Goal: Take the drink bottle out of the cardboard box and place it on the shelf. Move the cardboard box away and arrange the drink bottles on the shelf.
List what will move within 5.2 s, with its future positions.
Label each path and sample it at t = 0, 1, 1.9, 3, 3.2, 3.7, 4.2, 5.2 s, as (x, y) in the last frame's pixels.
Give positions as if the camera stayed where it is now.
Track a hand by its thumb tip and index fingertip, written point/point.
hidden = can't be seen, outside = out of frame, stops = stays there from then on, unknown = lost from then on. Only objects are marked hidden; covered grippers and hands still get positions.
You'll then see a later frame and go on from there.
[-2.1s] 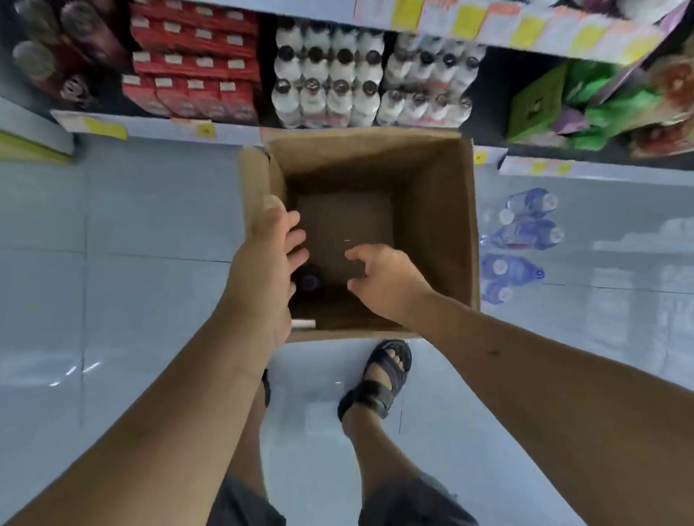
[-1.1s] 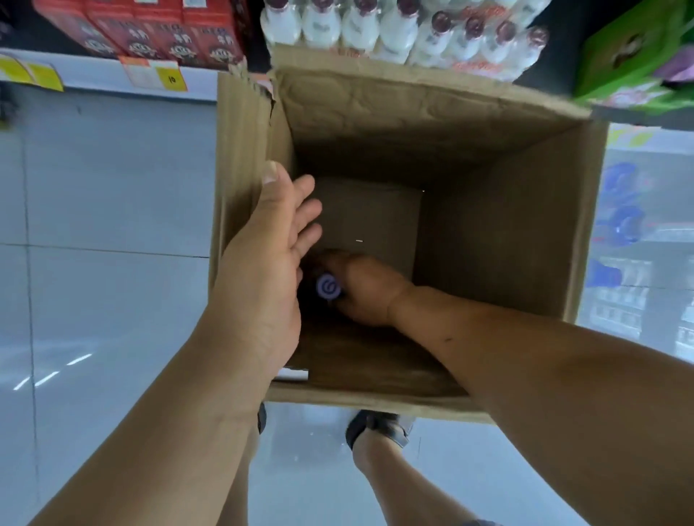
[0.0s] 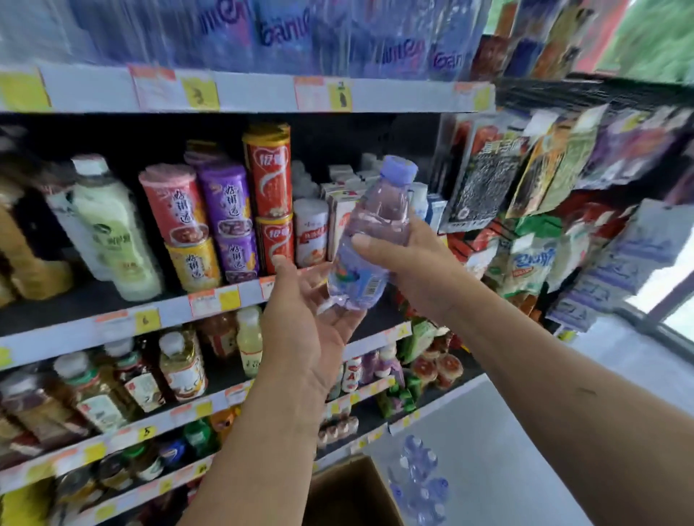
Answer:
small blue-capped water bottle: (371, 236) (487, 80) (455, 39) (447, 33) (443, 31) stops
left hand: (282, 256)/(339, 267) (415, 101)/(445, 127) (382, 57)/(422, 82) (409, 46)/(429, 71) (405, 27)/(421, 55) (415, 18)/(433, 50) (383, 192)/(410, 204) (441, 468)/(454, 476)
right hand: (348, 251)/(356, 216) (465, 92)/(474, 64) (428, 38)/(447, 26) (445, 44)/(464, 11) (441, 49)/(460, 19) (451, 54)/(475, 15) (433, 235)/(436, 212) (490, 504)/(480, 490)

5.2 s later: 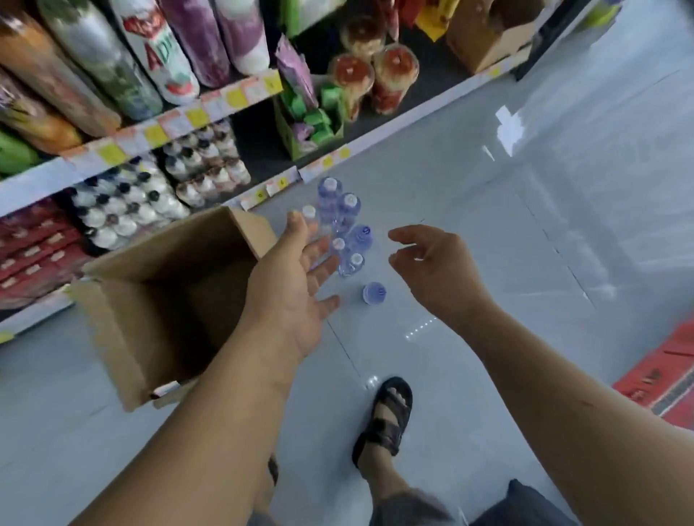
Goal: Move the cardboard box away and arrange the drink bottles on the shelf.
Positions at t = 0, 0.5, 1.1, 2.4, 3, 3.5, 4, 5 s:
left hand: (298, 207)/(330, 220) (335, 267)/(347, 272) (341, 267)/(352, 270) unknown
right hand: (401, 256)/(388, 238) (379, 298)/(384, 280) (364, 294)/(375, 283) unknown

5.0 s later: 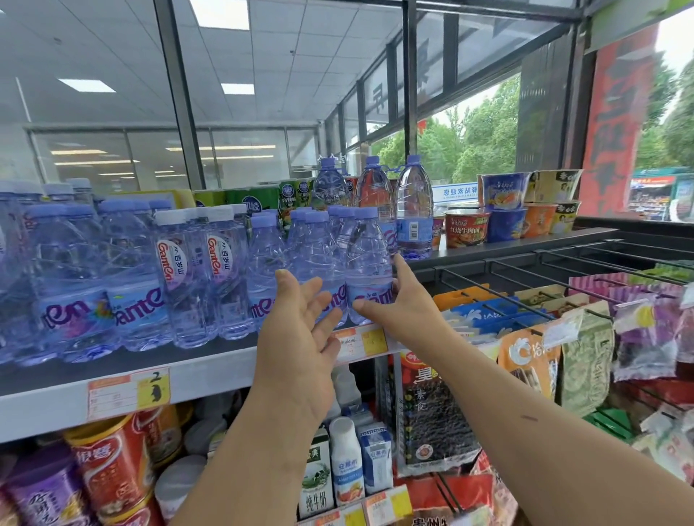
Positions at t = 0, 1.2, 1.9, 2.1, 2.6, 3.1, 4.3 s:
slim white-capped water bottle: outside outside outside outside outside outside (158, 434)
left hand: (285, 267)/(325, 275) outside outside outside outside outside outside/(146, 490)
right hand: (350, 302)/(392, 250) outside outside outside outside outside (60, 351)/(120, 318)

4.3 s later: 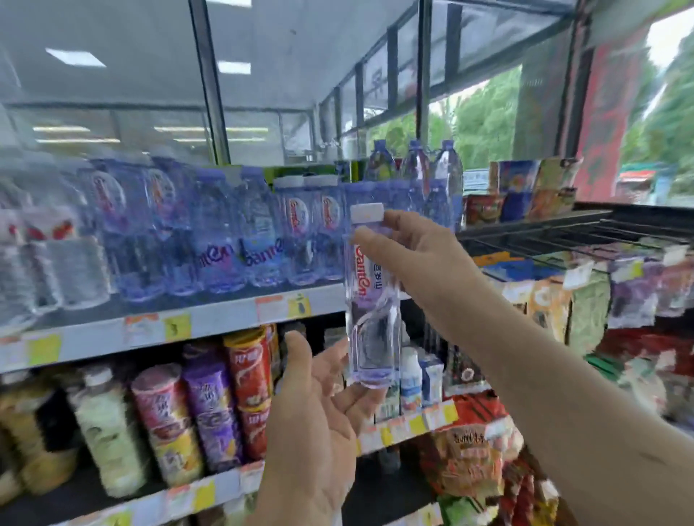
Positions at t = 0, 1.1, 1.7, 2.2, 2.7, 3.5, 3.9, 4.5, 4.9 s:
slim white-capped water bottle: (371, 297) (340, 207) (319, 230) (332, 228) (338, 220) stops
left hand: (295, 328)/(348, 339) (232, 210)/(271, 224) (261, 214)/(292, 229) (294, 215)/(320, 235) (301, 219)/(328, 235) (330, 366)/(363, 375) outside outside outside
right hand: (352, 234)/(360, 225) (329, 231)/(341, 208) (308, 254)/(316, 232) (327, 249)/(345, 221) (338, 254)/(355, 223) (387, 395)/(394, 369) outside outside outside

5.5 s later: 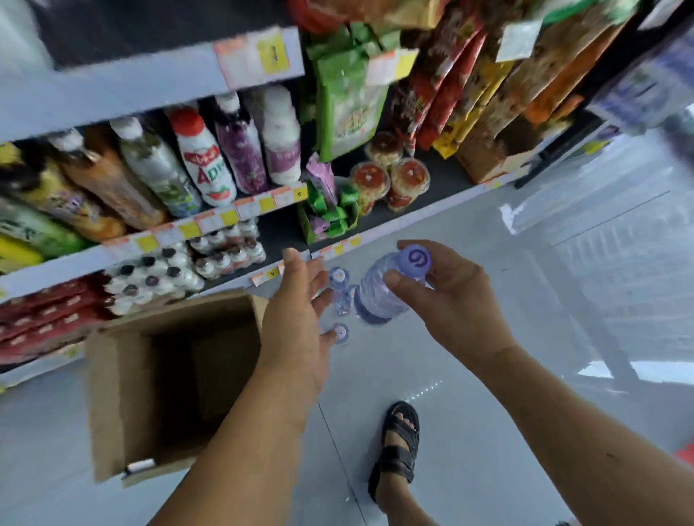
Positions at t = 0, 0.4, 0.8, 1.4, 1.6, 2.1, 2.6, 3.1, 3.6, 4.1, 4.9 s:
open cardboard box: (179, 385) (179, 385) (179, 385) (179, 385) (179, 385) (179, 385) (179, 385) (179, 385) (179, 385) (179, 385) (251, 354)

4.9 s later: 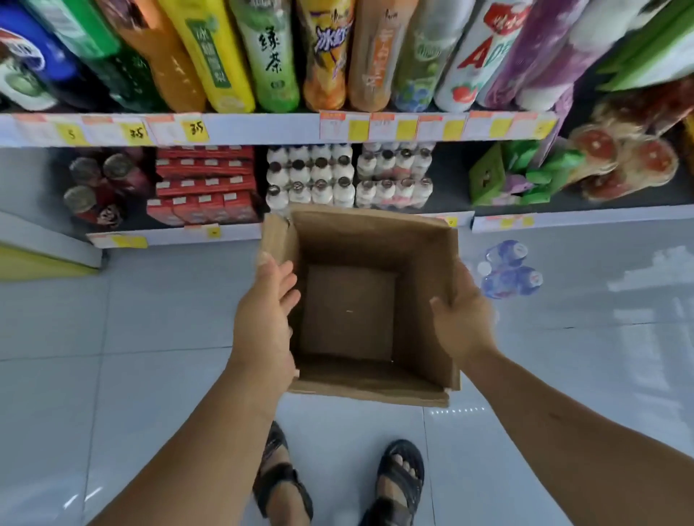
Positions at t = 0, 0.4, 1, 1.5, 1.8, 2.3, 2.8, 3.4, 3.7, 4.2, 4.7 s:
open cardboard box: (363, 307) (300, 310) (237, 333) (172, 334) (155, 343) (137, 331) (137, 331) (137, 331) (137, 331) (137, 331) hidden
small blue-capped water bottle: hidden (442, 301) (442, 301) (442, 301) (442, 301) (442, 301) (442, 301) (442, 301) (437, 302) (472, 281) hidden
left hand: (266, 253)/(299, 260) (219, 265)/(244, 265) (37, 358)/(68, 358) outside outside (26, 273)/(85, 278) (350, 238)/(357, 250) (445, 254)/(438, 264) (410, 256)/(412, 264) (437, 221)/(453, 239) unknown
right hand: (441, 301)/(452, 255) (393, 302)/(393, 243) (263, 295)/(249, 245) (144, 290)/(132, 242) (130, 278)/(125, 245) (171, 280)/(164, 246) (434, 313)/(432, 278) (475, 313)/(486, 295) (440, 302)/(457, 289) (492, 274)/(507, 261) unknown

